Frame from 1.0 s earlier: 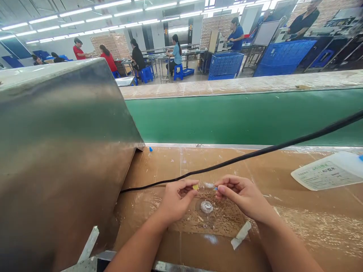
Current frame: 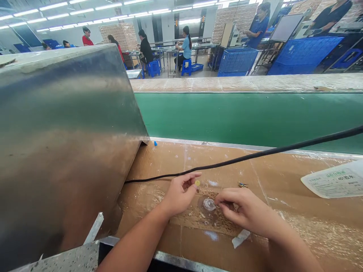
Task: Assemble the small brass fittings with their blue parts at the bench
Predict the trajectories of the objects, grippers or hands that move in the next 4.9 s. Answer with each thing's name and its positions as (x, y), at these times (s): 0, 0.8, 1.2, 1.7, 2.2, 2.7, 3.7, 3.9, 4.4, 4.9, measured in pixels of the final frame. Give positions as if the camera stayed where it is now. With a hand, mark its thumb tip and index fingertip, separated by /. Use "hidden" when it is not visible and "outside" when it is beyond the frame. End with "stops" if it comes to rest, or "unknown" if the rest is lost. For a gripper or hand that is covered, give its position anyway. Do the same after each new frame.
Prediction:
small blue and gold part: (217, 205) (215, 204) (218, 207) hidden hidden hidden (203, 183) stops
left hand: (199, 185)/(202, 176) (198, 187)/(204, 181) (207, 186)/(204, 185) (205, 184)/(200, 183) (204, 183)/(203, 183) (204, 184)/(203, 183) (203, 182)/(202, 180) (204, 183)/(203, 182) (207, 185)/(206, 182) (207, 185)/(208, 182)
right hand: (222, 205)/(218, 211) (222, 205)/(218, 212) (227, 205)/(220, 212) (230, 206)/(222, 214) (229, 207)/(221, 215) (231, 207)/(226, 214) (210, 191)/(203, 188) stops

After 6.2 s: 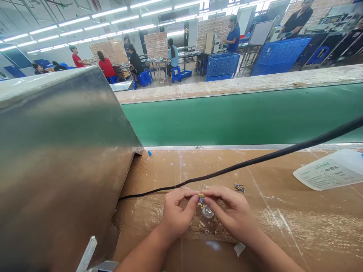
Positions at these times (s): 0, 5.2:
right hand: (206, 197)/(203, 196) (237, 183)/(231, 180)

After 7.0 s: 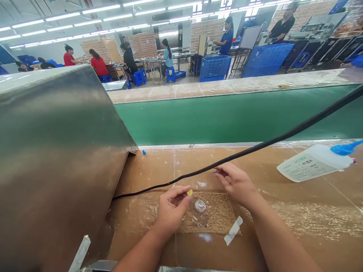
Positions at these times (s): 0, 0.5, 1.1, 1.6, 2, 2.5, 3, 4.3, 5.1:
small blue and gold part: (214, 172) (210, 176) (207, 204) (205, 206) (205, 207) (208, 208) hidden hidden (187, 194)
left hand: (190, 196)/(191, 188) (188, 195)/(189, 188) (187, 193)/(190, 186) (187, 192)/(191, 184) (187, 192)/(190, 184) (188, 192)/(190, 184) (187, 193)/(190, 185) (189, 189)/(187, 186) (183, 187)/(184, 188)
right hand: (217, 172)/(212, 172) (213, 176)/(210, 178) (210, 200)/(207, 205) (208, 204)/(205, 210) (207, 204)/(206, 211) (211, 204)/(210, 212) (213, 203)/(211, 210) (233, 193)/(231, 198) (194, 198)/(188, 199)

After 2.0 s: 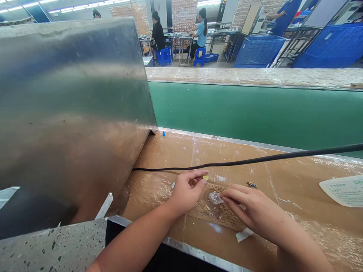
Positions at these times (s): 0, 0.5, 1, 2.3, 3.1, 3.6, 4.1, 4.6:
small blue and gold part: (222, 198) (225, 200) hidden hidden (208, 181) stops
right hand: (225, 197)/(222, 203) (229, 198)/(226, 204) (233, 197)/(229, 203) (259, 194)/(255, 198) (216, 187)/(209, 186) (216, 185)/(210, 184) (217, 186)/(210, 184) (217, 184)/(209, 181)

